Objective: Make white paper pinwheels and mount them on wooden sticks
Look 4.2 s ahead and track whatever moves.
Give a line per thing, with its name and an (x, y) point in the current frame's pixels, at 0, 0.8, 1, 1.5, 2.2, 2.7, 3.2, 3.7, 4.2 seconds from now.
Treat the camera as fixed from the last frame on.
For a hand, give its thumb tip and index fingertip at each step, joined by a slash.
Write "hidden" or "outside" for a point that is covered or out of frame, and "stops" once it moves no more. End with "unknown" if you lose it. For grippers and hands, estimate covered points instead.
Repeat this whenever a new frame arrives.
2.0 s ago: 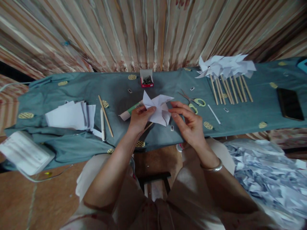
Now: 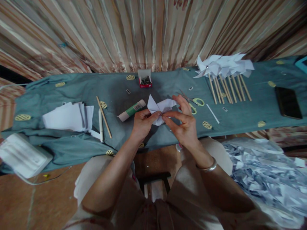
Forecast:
white paper pinwheel: (159, 109) (160, 110) (160, 110) (160, 110) (161, 110) (161, 110) (164, 112) (166, 112) (182, 116)
left hand: (162, 112)/(161, 113) (162, 113)/(161, 113) (162, 113)/(161, 113) (163, 114)/(161, 113) (164, 115)/(162, 114) (163, 113)/(161, 111) (165, 115)/(163, 112) (160, 110)/(160, 115) (157, 120)/(160, 118)
right hand: (164, 117)/(162, 118) (164, 117)/(163, 118) (164, 117)/(163, 118) (164, 117)/(163, 118) (166, 116)/(165, 117) (167, 114)/(170, 111) (168, 115)/(168, 116) (169, 116)/(170, 115) (184, 118)/(185, 114)

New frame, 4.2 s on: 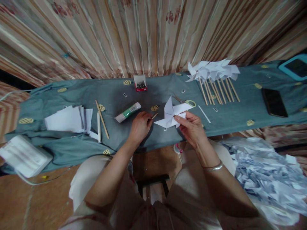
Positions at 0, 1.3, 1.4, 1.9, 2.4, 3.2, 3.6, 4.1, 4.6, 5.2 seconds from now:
white paper pinwheel: (172, 116) (157, 129) (158, 129) (158, 128) (158, 128) (159, 119) (150, 128) (146, 138) (149, 139) (152, 138)
wooden stick: (149, 122) (155, 131) (155, 131) (156, 130) (156, 131) (149, 150) (149, 161) (145, 172) (150, 171) (150, 169)
left hand: (152, 121)/(155, 119) (162, 130)/(158, 127) (161, 130)/(158, 127) (163, 129)/(159, 128) (163, 131)/(158, 129) (159, 133)/(157, 127) (153, 143)/(152, 142) (148, 156)/(150, 156) (152, 156)/(152, 152) (152, 154)/(154, 150)
right hand: (174, 117)/(175, 114) (170, 132)/(166, 125) (170, 131)/(166, 125) (170, 132)/(167, 126) (170, 130)/(167, 125) (160, 121)/(160, 119) (150, 131)/(152, 127) (145, 142)/(147, 137) (152, 139)/(153, 137) (155, 138)/(154, 138)

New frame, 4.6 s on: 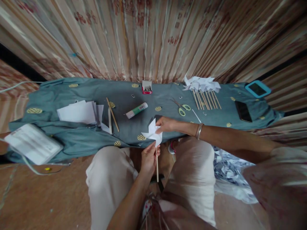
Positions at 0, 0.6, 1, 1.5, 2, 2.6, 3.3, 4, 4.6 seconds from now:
white paper pinwheel: (154, 133) (156, 133) (156, 132) (155, 132) (155, 132) (155, 126) (157, 120) (169, 100) (167, 100)
wooden stick: (157, 158) (157, 156) (158, 155) (157, 155) (158, 156) (158, 151) (158, 143) (164, 121) (162, 121)
left hand: (160, 145)/(158, 143) (160, 143)/(159, 142) (159, 142)/(160, 143) (158, 141)/(160, 144) (159, 142)/(159, 143) (161, 143)/(158, 141) (162, 136)/(159, 135) (171, 115)/(166, 115) (166, 115)/(164, 115)
right hand: (157, 133)/(158, 131) (158, 133)/(157, 133) (157, 134)/(159, 133) (158, 132)/(158, 134) (157, 134)/(159, 133) (155, 128)/(157, 127) (160, 116)/(160, 117) (175, 101)/(173, 107) (172, 102)/(171, 107)

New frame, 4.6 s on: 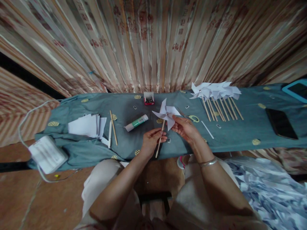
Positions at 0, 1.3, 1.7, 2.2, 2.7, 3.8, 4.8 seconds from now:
right hand: (171, 116)/(171, 121) (173, 115)/(172, 124) (181, 110)/(180, 113) (174, 114)/(176, 117) (170, 117)/(172, 120) (167, 120)/(167, 126) (176, 112)/(178, 117)

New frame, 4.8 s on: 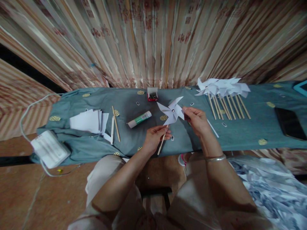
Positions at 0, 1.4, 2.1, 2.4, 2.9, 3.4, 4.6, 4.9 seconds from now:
white paper pinwheel: (173, 111) (167, 107) (168, 108) (167, 107) (173, 110) (177, 114) (175, 112) (174, 112)
right hand: (182, 109)/(183, 114) (174, 114)/(175, 117) (171, 116)/(173, 119) (172, 115)/(173, 118) (188, 105)/(182, 109) (181, 109)/(181, 109) (179, 111)/(181, 111) (179, 111)/(181, 111)

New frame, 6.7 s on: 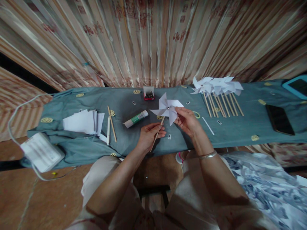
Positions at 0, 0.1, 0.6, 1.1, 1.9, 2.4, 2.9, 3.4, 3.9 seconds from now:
white paper pinwheel: (168, 109) (168, 109) (167, 107) (166, 107) (166, 107) (159, 100) (151, 98) (154, 100) (187, 87)
wooden stick: (159, 131) (159, 131) (158, 130) (158, 130) (157, 130) (154, 126) (151, 125) (154, 127) (186, 113)
left hand: (161, 126)/(163, 124) (161, 125)/(163, 125) (161, 124)/(162, 124) (162, 124)/(162, 124) (162, 123)/(162, 123) (158, 120)/(158, 119) (153, 119)/(152, 118) (157, 120)/(156, 119) (160, 123)/(158, 119)
right hand: (175, 109)/(175, 111) (176, 108)/(176, 111) (171, 111)/(171, 111) (167, 113)/(168, 114) (166, 113)/(165, 115) (161, 125)/(158, 129) (149, 141)/(152, 141) (150, 144)/(154, 145) (184, 127)/(186, 130)

